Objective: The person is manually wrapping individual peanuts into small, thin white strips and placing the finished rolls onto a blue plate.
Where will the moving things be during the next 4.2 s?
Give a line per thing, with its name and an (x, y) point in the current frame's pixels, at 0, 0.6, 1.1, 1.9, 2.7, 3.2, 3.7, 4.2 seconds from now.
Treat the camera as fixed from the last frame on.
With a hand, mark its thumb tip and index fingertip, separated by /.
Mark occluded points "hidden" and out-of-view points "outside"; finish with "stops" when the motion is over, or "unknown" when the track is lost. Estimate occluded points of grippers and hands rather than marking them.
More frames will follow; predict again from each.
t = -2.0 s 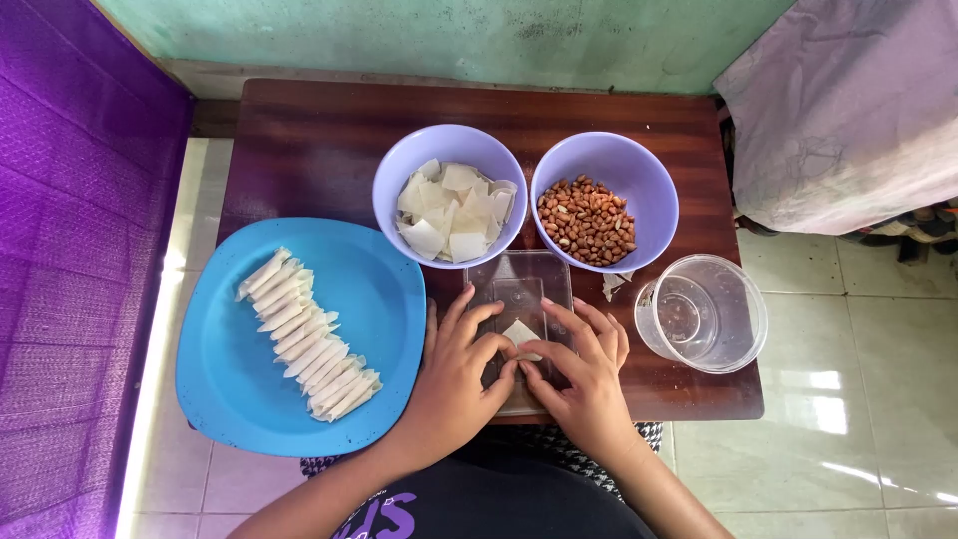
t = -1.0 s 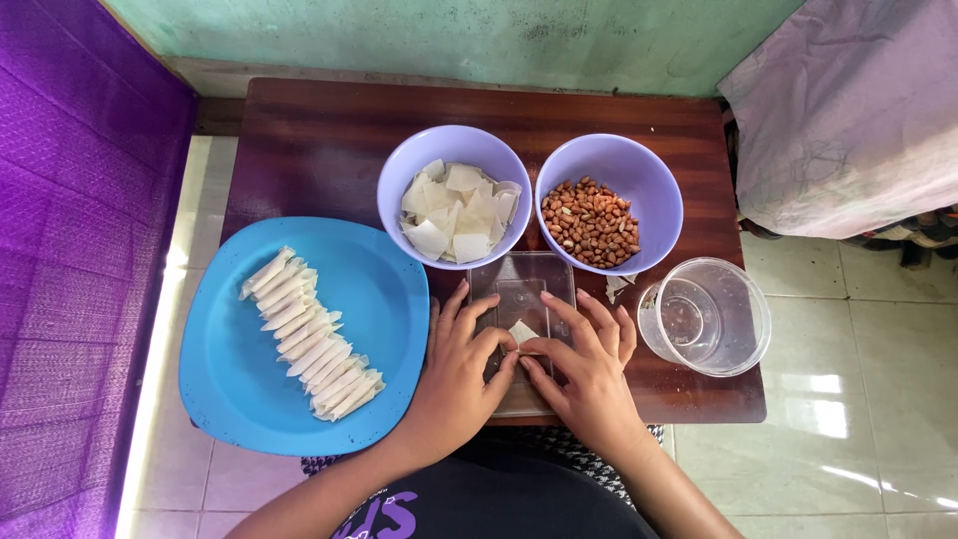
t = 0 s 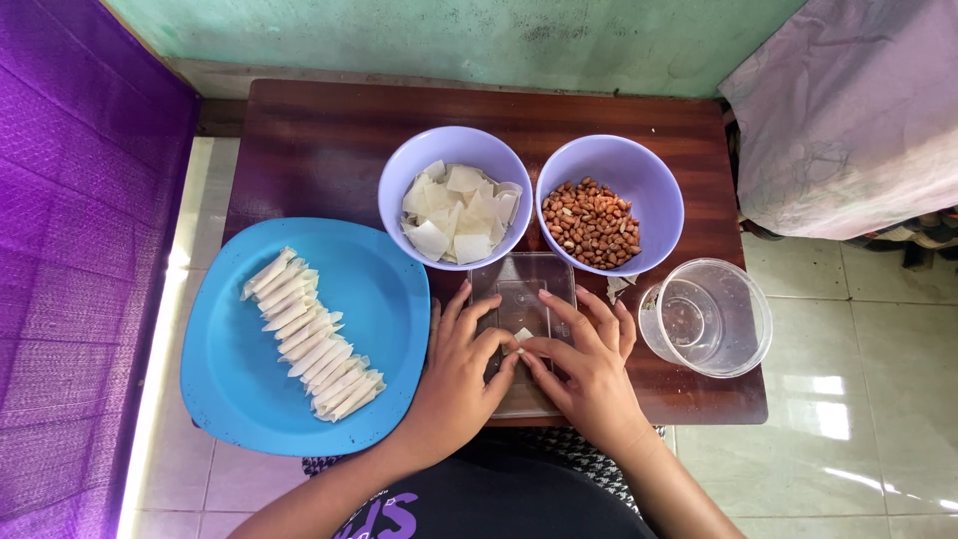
right hand: (527, 355)/(521, 349) (530, 351)/(527, 347) (533, 354)/(527, 342) (654, 348)/(673, 326) (535, 365)/(522, 342) (542, 360)/(537, 342) (533, 364)/(524, 335) (678, 338)/(659, 325)

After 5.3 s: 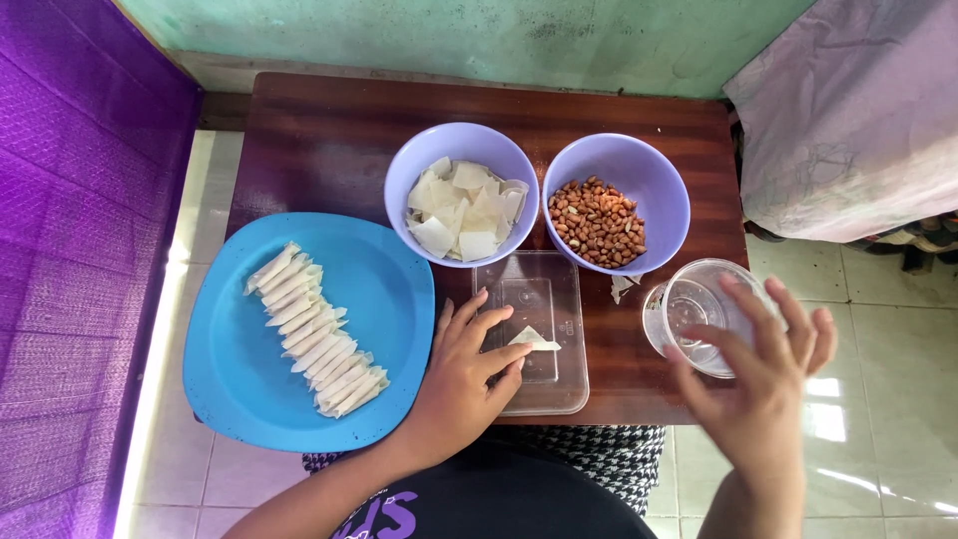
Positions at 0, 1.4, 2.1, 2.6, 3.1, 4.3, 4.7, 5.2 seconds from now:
right hand: (667, 344)/(684, 336) (537, 362)/(533, 332) (537, 362)/(537, 354) (533, 364)/(537, 360) (534, 364)/(534, 352) (539, 359)/(536, 351) (539, 358)/(532, 348) (536, 356)/(528, 345)

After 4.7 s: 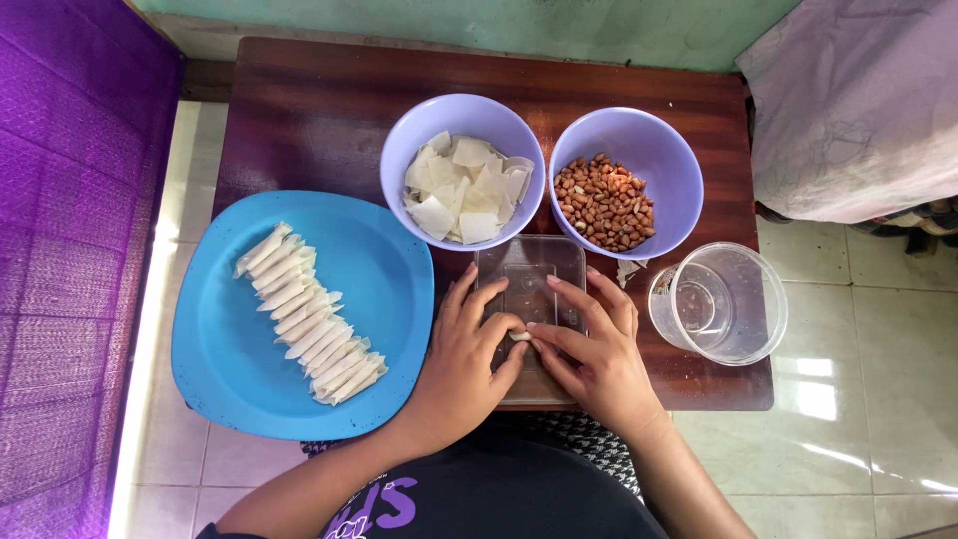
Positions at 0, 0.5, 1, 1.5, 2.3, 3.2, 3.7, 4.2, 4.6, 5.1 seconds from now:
small white pastry wrapper roll: (521, 335) (518, 333) (522, 332) (531, 352) (538, 373) (525, 374) (438, 380) (241, 296) (232, 254) (250, 249)
left hand: (522, 343)/(518, 334) (519, 337)/(514, 333) (528, 341)/(520, 328) (532, 356)/(530, 351) (552, 385)/(553, 382) (527, 383)/(529, 376) (447, 389)/(459, 353) (244, 309)/(239, 276) (225, 258)/(224, 244) (245, 251)/(245, 244)
right hand: (539, 343)/(532, 333) (536, 341)/(528, 330) (537, 342)/(535, 330) (542, 364)/(543, 344) (557, 379)/(555, 371) (536, 386)/(534, 373) (464, 388)/(453, 371) (258, 286)/(250, 283) (240, 239)/(241, 236) (252, 239)/(255, 235)

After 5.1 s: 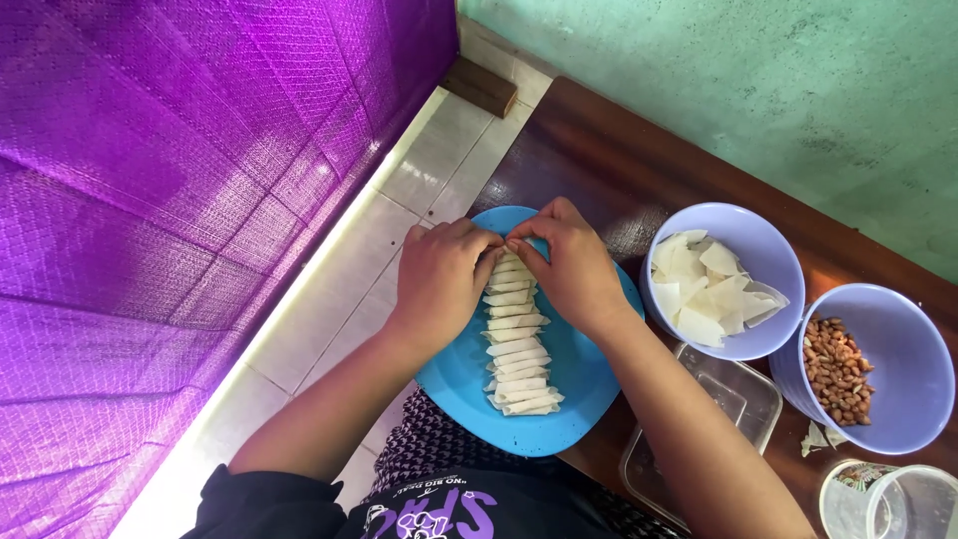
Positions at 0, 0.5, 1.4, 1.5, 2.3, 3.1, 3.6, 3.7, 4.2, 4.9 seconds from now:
left hand: (499, 249)/(500, 242) (497, 248)/(488, 241) (587, 278)/(584, 261) (644, 299)/(641, 278) (696, 271)/(718, 245) (662, 298)/(670, 278) (665, 275)/(697, 255) (665, 273)/(701, 252) (707, 290)/(724, 253) (694, 263)/(718, 242)
right hand: (511, 242)/(512, 239) (512, 243)/(507, 234) (746, 319)/(745, 297) (790, 335)/(791, 302) (753, 287)/(744, 255) (714, 341)/(716, 311) (678, 322)/(701, 279) (677, 318)/(703, 275) (708, 298)/(715, 278) (787, 277)/(778, 249)

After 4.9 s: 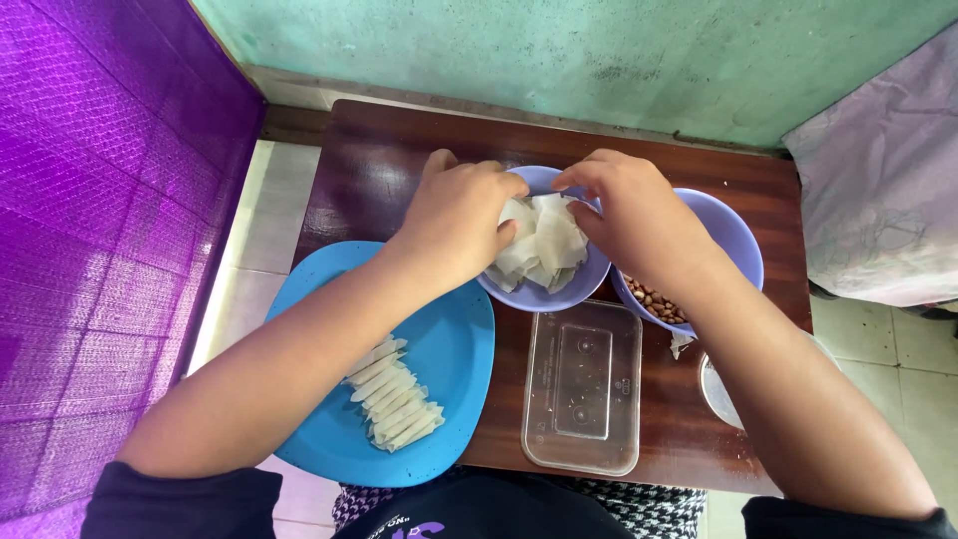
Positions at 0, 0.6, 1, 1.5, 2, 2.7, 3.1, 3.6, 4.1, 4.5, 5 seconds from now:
square white pastry wrapper: hidden hidden (539, 238) (536, 226) (543, 221) (607, 438) (612, 432) (604, 411) (579, 404) (592, 402) (592, 402)
left hand: (507, 229)/(520, 202) (500, 233)/(522, 212) (523, 231)/(554, 190) (521, 221)/(553, 169) (519, 211)/(549, 159) (594, 423)/(601, 424) (590, 443)/(599, 428) (559, 431)/(566, 401) (550, 430)/(557, 389) (587, 404)/(593, 359) (627, 258)/(626, 265)
right hand: (579, 212)/(562, 191) (564, 249)/(554, 238) (556, 252)/(549, 184) (539, 240)/(531, 212) (559, 222)/(549, 209) (624, 450)/(626, 441) (636, 453)/(635, 441) (628, 427)/(624, 406) (588, 429)/(568, 400) (684, 421)/(679, 384) (677, 287)/(669, 270)

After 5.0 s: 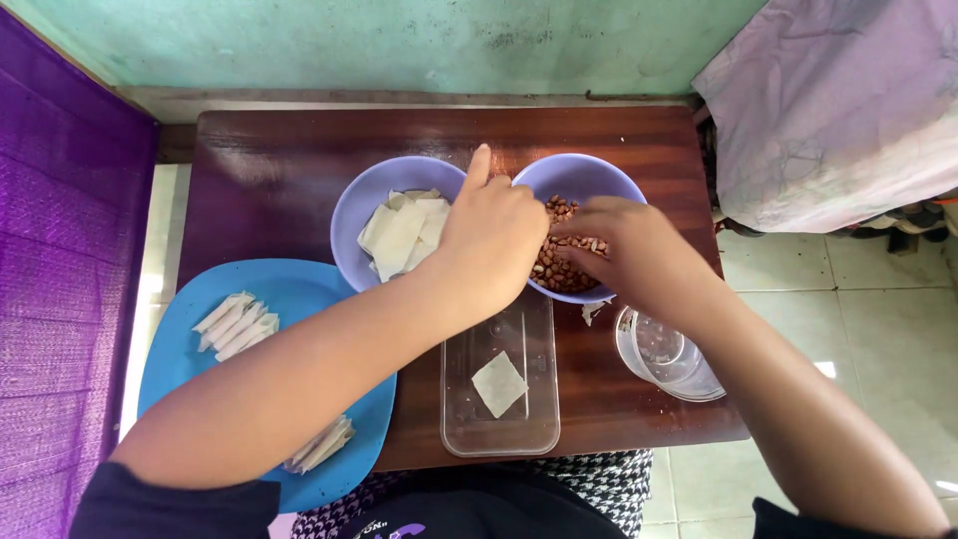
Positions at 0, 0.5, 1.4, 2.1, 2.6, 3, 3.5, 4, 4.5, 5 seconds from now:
left hand: (519, 232)/(520, 239) (523, 228)/(520, 236) (486, 420)/(501, 376) (487, 409)/(498, 370) (486, 411)/(497, 372) (481, 408)/(496, 373) (490, 418)/(485, 410) (487, 417)/(494, 402) (489, 417)/(495, 402) (495, 414)/(493, 390)
right hand: (564, 255)/(556, 238) (561, 250)/(553, 233) (508, 409)/(504, 400) (500, 420)/(495, 399) (499, 415)/(493, 394) (501, 412)/(492, 393) (501, 411)/(493, 396) (502, 408)/(492, 395) (502, 408)/(496, 396) (502, 411)/(498, 402)

